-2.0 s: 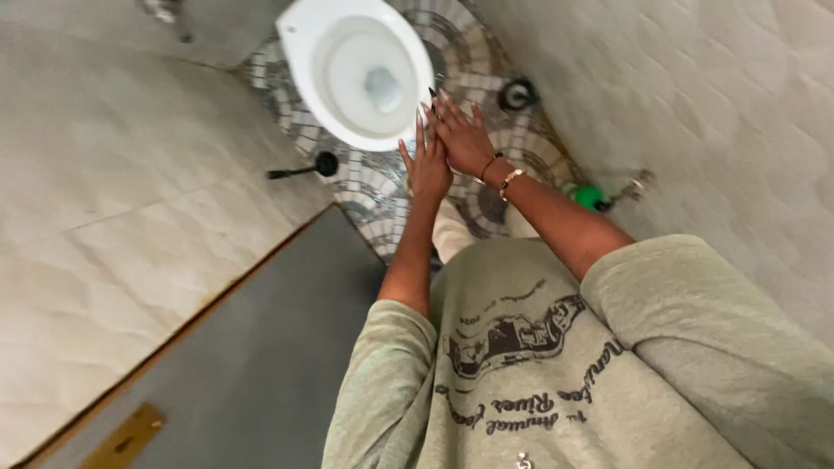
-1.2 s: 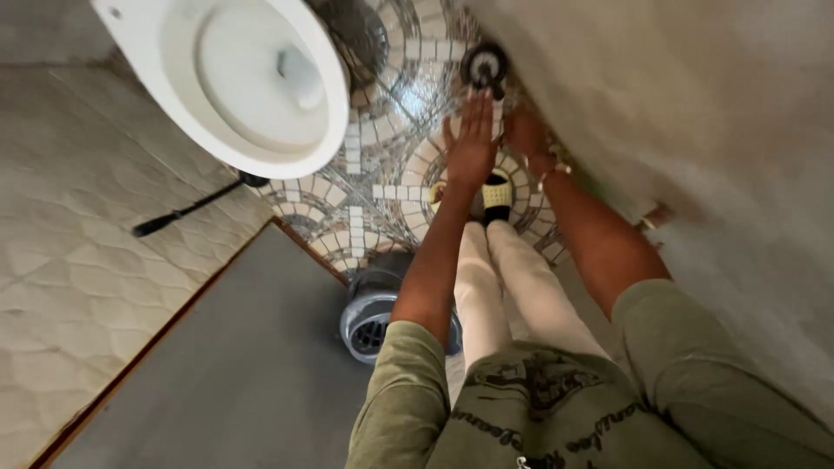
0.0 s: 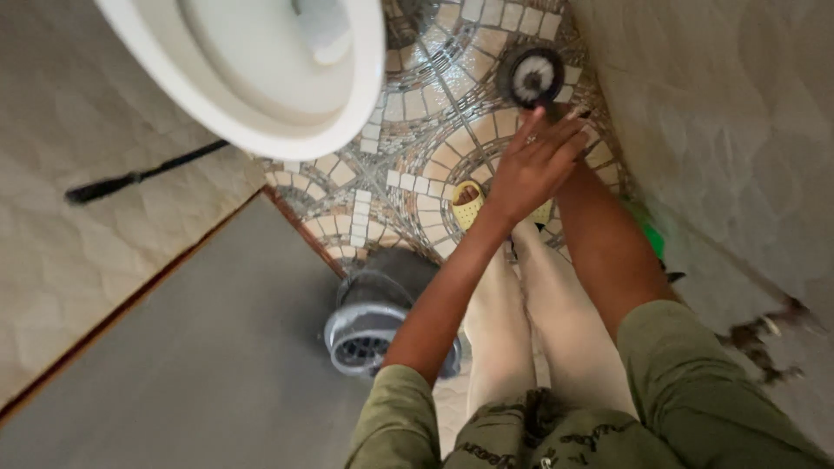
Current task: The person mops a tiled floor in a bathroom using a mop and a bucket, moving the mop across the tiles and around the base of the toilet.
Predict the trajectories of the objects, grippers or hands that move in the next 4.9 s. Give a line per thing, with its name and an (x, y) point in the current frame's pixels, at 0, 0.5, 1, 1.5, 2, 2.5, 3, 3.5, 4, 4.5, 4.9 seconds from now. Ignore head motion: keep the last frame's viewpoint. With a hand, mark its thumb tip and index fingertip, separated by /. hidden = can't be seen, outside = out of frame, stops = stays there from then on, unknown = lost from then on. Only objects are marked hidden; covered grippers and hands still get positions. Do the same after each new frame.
toilet brush in black holder: (532, 77) (430, 140) (210, 287) (33, 194) (49, 28) (171, 12) (75, 59) outside stops
left hand: (571, 159)/(583, 133) (457, 299)/(433, 293) (203, 431)/(144, 455) (19, 349)/outside (32, 138)/outside (125, 60)/(91, 47) (163, 76)/(118, 57) (106, 140)/(40, 118) (113, 237)/outside (184, 327)/(43, 331) (239, 364)/(124, 383)
right hand: (513, 126)/(521, 124) (448, 150)/(464, 137) (349, 144)/(361, 139) (230, 67)/(254, 80) (237, 19)/(247, 15) outside (272, 20)/(266, 4) (236, 73)/(204, 42) (196, 213)/(127, 191) (207, 284)/(131, 286) (247, 342)/(190, 348)

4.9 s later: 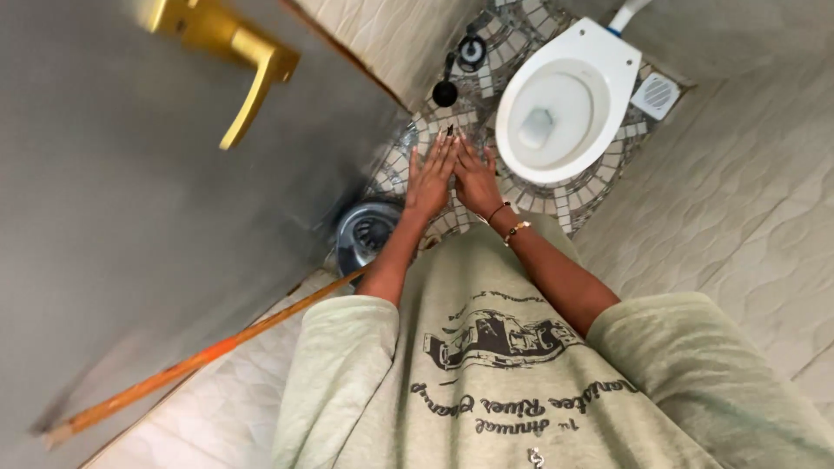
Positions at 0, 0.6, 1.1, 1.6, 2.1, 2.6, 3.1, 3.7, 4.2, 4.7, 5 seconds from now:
mop with orange wooden handle: (267, 324) (267, 324) (267, 324) (267, 324) (308, 245) (270, 277) (182, 313) (248, 297) (319, 296) (322, 285) (291, 280)
left hand: (439, 176)/(455, 140) (387, 220)/(390, 187) (382, 234)/(376, 202) (337, 251)/(288, 263) (281, 236)/(263, 231) (270, 256)/(274, 266) (94, 314)/(92, 323) (209, 294)/(206, 308) (305, 308)/(300, 317) (314, 295)/(309, 304) (258, 287)/(252, 294)
right hand: (462, 178)/(448, 156) (398, 222)/(387, 202) (401, 226)/(381, 209) (389, 253)/(367, 222) (325, 304)/(312, 266) (293, 289)/(297, 253) (177, 315)/(197, 312) (261, 297)/(261, 289) (317, 292)/(321, 289) (327, 285)/(329, 280) (297, 276)/(304, 272)

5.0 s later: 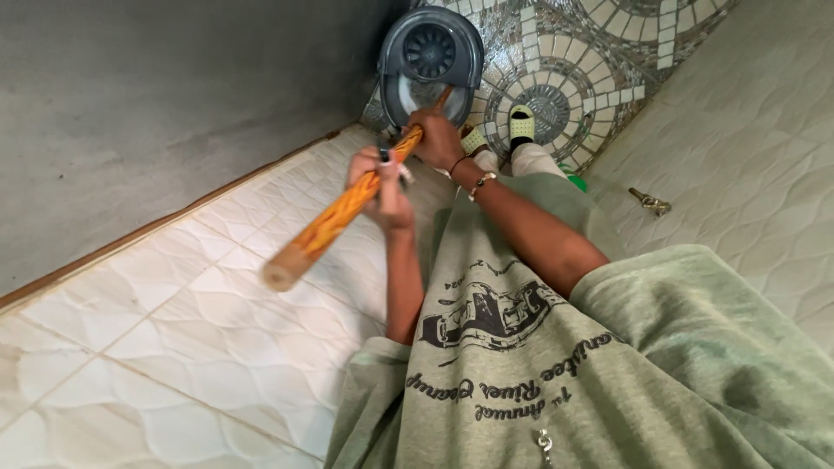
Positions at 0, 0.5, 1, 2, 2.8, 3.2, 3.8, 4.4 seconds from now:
mop with orange wooden handle: (408, 142) (312, 200) (310, 177) (375, 47) (397, 52) (383, 88) (381, 105) (392, 122)
gray mop bucket with wringer: (430, 69) (430, 69) (430, 69) (419, 63) (420, 69) stops
left hand: (391, 157)/(385, 166) (279, 230)/(291, 238) (324, 188)/(336, 201) (384, 112)/(385, 120) (404, 109)/(409, 119) (399, 134)/(403, 142) (409, 139)/(413, 146) (428, 138)/(427, 141)
right hand: (405, 136)/(411, 131) (362, 180)/(364, 175) (386, 178)/(370, 154) (462, 67)/(483, 69) (474, 65)/(480, 69) (468, 80)/(476, 78) (467, 88)/(474, 79) (454, 68)/(459, 55)

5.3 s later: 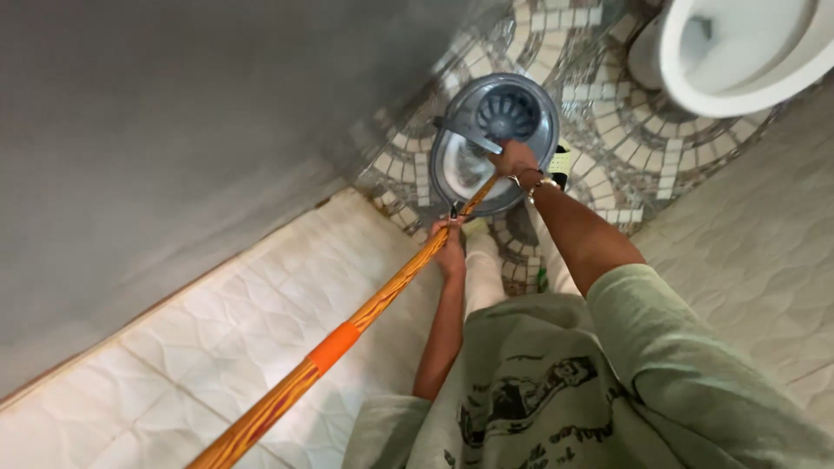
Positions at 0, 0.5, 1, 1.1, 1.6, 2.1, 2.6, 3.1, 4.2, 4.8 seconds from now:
mop with orange wooden handle: (410, 270) (498, 188) (503, 169) (505, 166) (476, 173) (452, 217) (434, 241) (447, 218) (473, 191) (493, 237)
gray mop bucket with wringer: (495, 142) (559, 52) (561, 29) stops
left hand: (456, 219)/(455, 224) (535, 124)/(534, 127) (535, 115)/(533, 114) (537, 114)/(534, 114) (505, 141)/(502, 140) (471, 198)/(473, 213) (454, 219)/(455, 236) (474, 208)/(472, 221) (487, 179)/(479, 192) (507, 210)/(506, 228)
right hand: (489, 157)/(496, 148) (548, 63)/(558, 58) (550, 43)/(563, 31) (547, 49)/(562, 33) (523, 146)/(521, 106) (476, 194)/(476, 178) (451, 213)/(460, 207) (465, 189)/(474, 185) (529, 195)/(534, 169) (572, 189)/(571, 172)

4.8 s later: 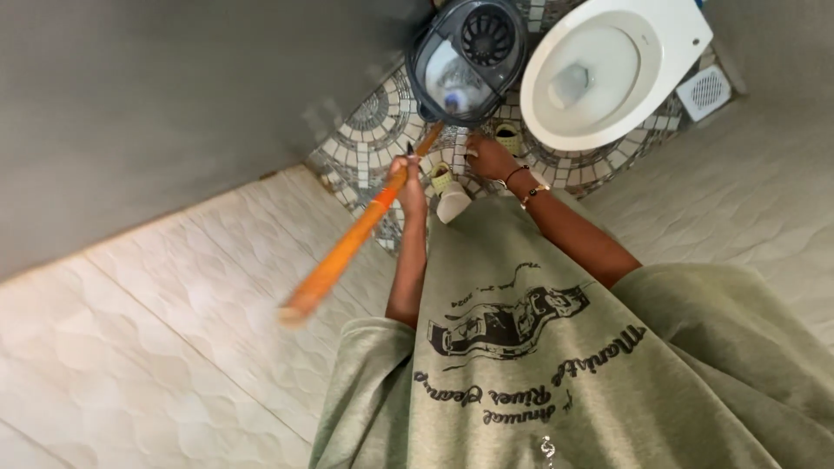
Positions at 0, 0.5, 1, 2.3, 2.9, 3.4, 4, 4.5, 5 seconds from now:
mop with orange wooden handle: (400, 180) (364, 212) (342, 221) (338, 207) (382, 108) (393, 97) (403, 112) (400, 116) (395, 126)
gray mop bucket with wringer: (468, 60) (468, 60) (468, 60) (468, 60) (474, 51) (466, 64) (462, 82) (457, 73) (467, 72)
left hand: (412, 156)/(411, 173) (376, 178)/(379, 200) (323, 222)/(336, 242) (269, 254)/(292, 269) (342, 124)/(357, 150) (363, 112)/(372, 137) (378, 125)/(381, 147) (378, 129)/(380, 150) (375, 139)/(377, 157)
right hand: (469, 159)/(469, 147) (455, 150)/(449, 132) (438, 161)/(426, 126) (428, 137)/(419, 102) (485, 95)/(483, 60) (477, 84)/(461, 69) (503, 75)/(494, 50) (485, 74)/(494, 51) (462, 107)/(465, 95)

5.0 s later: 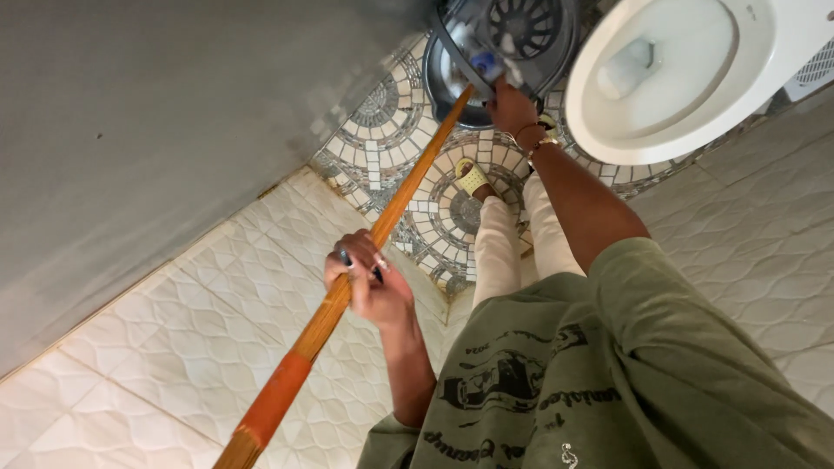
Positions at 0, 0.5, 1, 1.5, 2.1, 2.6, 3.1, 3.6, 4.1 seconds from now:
mop with orange wooden handle: (383, 228) (348, 308) outside (249, 453) outside outside outside (321, 368) (447, 224)
gray mop bucket with wringer: (502, 52) (509, 50) (531, 67) stops
left hand: (353, 258)/(358, 277) (272, 414)/(297, 417) outside outside outside outside outside (286, 421)/(278, 431) (457, 275)/(445, 282)
right hand: (493, 101)/(499, 82) (509, 115)/(510, 93) (481, 181)/(490, 133) (396, 216)/(396, 200) (331, 272)/(352, 269) (318, 292)/(351, 286) (355, 267)/(390, 269) (353, 306)/(361, 300) (457, 185)/(459, 175)

